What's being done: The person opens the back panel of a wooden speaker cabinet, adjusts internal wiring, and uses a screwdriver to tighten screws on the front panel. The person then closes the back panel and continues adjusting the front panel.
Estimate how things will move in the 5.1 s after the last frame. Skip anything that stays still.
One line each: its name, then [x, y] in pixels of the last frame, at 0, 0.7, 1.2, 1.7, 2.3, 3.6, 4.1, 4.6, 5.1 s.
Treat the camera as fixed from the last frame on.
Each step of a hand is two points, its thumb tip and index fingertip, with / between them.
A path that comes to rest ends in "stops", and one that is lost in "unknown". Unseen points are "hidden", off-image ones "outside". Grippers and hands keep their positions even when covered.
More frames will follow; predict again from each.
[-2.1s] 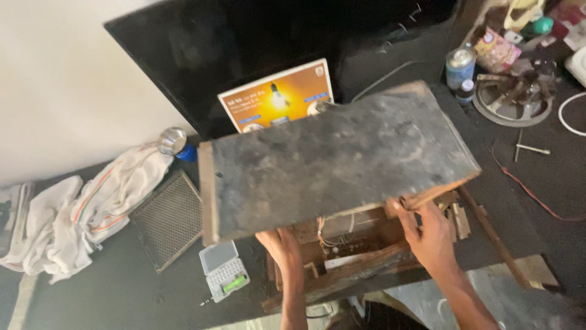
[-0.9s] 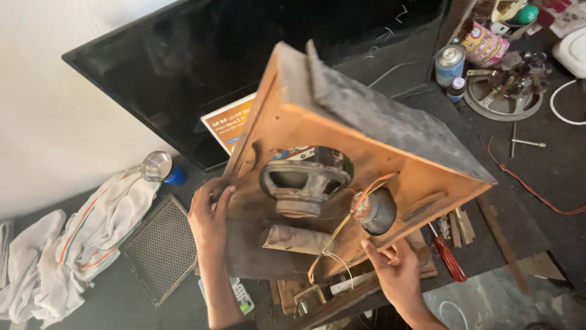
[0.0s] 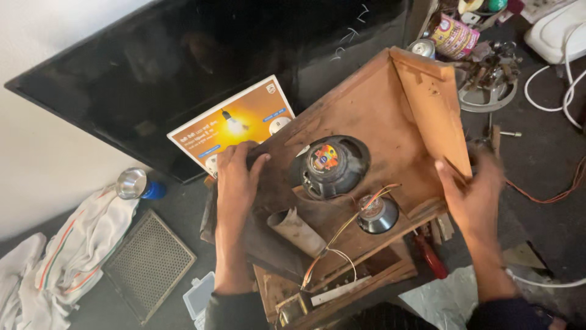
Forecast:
wooden speaker cabinet: [343, 174] [341, 177] [326, 193] [321, 188] [317, 193] [330, 205] [328, 207] [329, 209] [332, 205]
left hand: [266, 156]/[254, 144] [245, 245]/[239, 260] [231, 222]/[221, 230] [235, 241]/[202, 237] [257, 262]/[227, 261] [254, 258]/[245, 259] [252, 259]/[244, 268] [250, 256]/[240, 262] [306, 284]/[267, 278]
right hand: [443, 162]/[464, 156] [441, 171]/[449, 175] [418, 184]/[431, 186] [429, 198]/[446, 182] [434, 211]/[464, 190] [438, 202]/[448, 206] [440, 210]/[448, 202] [433, 208]/[446, 200] [486, 250]/[499, 236]

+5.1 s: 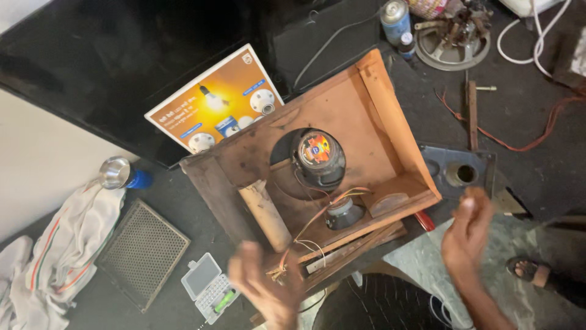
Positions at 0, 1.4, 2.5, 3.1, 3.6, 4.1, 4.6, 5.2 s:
wooden speaker cabinet: [311, 174] [309, 181] [301, 192] [304, 196] stops
red-handled screwdriver: [423, 220] [466, 322] outside outside outside outside outside outside
left hand: [292, 253]/[253, 249] [365, 258]/[358, 238] [375, 247]/[365, 235] stops
right hand: [460, 203]/[472, 190] [460, 314]/[450, 319] outside/[434, 320] outside/[434, 312] outside/[434, 315] outside/[433, 321] outside/[433, 322] outside/[456, 320]

